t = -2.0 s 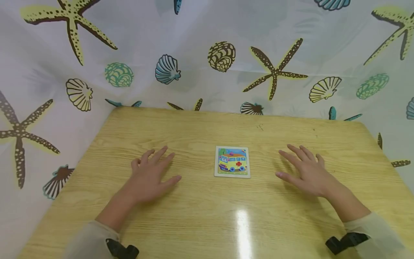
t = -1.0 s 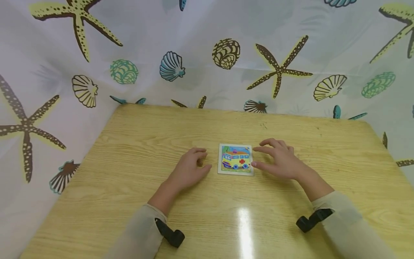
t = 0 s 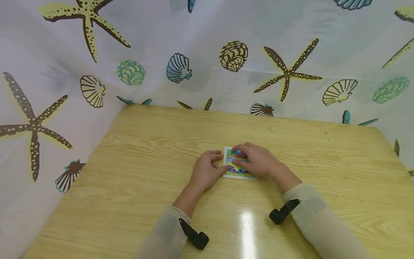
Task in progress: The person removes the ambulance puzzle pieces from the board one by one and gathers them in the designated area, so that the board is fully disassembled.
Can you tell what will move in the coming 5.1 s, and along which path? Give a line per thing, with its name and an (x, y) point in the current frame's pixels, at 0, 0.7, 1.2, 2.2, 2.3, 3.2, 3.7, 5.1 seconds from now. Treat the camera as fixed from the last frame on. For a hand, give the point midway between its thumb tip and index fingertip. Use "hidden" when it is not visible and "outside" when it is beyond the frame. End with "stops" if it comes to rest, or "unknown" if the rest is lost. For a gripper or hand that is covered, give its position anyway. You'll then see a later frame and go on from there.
green and blue corner puzzle piece: (231, 153) (233, 152) (233, 152) (234, 152) (236, 152) (265, 152) (266, 155) (269, 155)
right hand: (219, 154) (217, 152) (215, 152) (220, 147) (223, 146) (250, 146) (252, 149) (221, 152)

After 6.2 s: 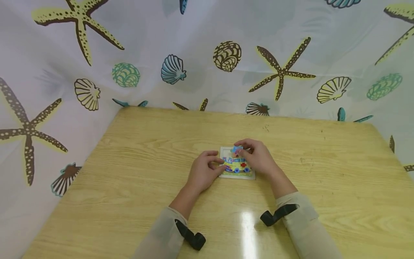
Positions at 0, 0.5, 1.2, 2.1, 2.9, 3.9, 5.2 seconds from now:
blue puzzle piece with red siren: (237, 150) (249, 147) (265, 147) (279, 153) stops
right hand: (223, 146) (234, 143) (248, 144) (259, 150) (256, 143) (234, 150) (229, 157)

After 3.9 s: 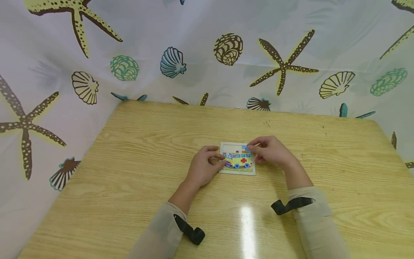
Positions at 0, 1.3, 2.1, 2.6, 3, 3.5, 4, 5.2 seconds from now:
blue and orange corner puzzle piece: (246, 149) (247, 150) (251, 147) (269, 143) (281, 144) (293, 146) (299, 151) hidden
right hand: (234, 146) (229, 152) (234, 143) (251, 140) (262, 140) (274, 141) (279, 145) (256, 139)

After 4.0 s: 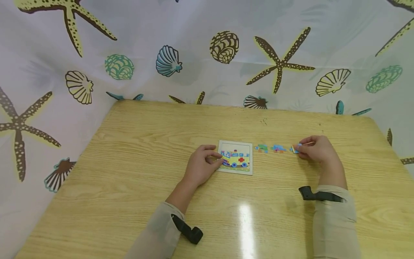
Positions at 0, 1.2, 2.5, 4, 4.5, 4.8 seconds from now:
ambulance windshield puzzle piece: (226, 155) (226, 155) (226, 155) (235, 153) (252, 150) (259, 152)
right hand: (276, 144) (253, 137) (218, 151) (225, 147) (239, 146) (245, 147)

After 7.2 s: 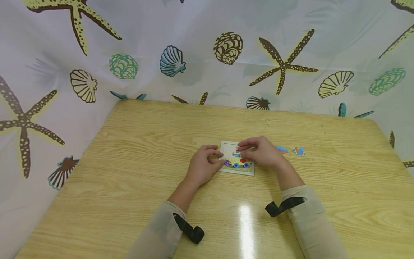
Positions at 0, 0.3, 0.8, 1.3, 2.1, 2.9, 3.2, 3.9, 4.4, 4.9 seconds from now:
yellow ambulance side window puzzle piece: (237, 157) (237, 157) (237, 157) (238, 156) (249, 151) (269, 154) (279, 156) (281, 159) stops
right hand: (225, 147) (224, 148) (223, 152) (224, 151) (235, 145) (255, 150) (262, 152) (265, 155) (254, 148) (239, 153)

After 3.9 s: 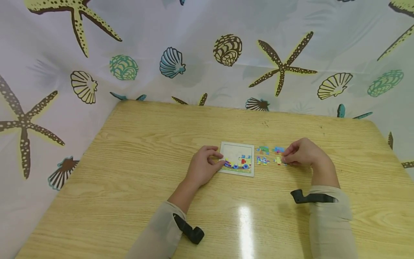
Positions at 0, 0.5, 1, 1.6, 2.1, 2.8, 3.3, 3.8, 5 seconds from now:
red cross puzzle piece: (245, 160) (245, 160) (245, 160) (245, 160) (245, 159) (258, 157) (276, 155) (291, 157) (300, 163)
right hand: (264, 156) (253, 149) (239, 154) (234, 158) (235, 155) (246, 152) (261, 150) (272, 152) (274, 150)

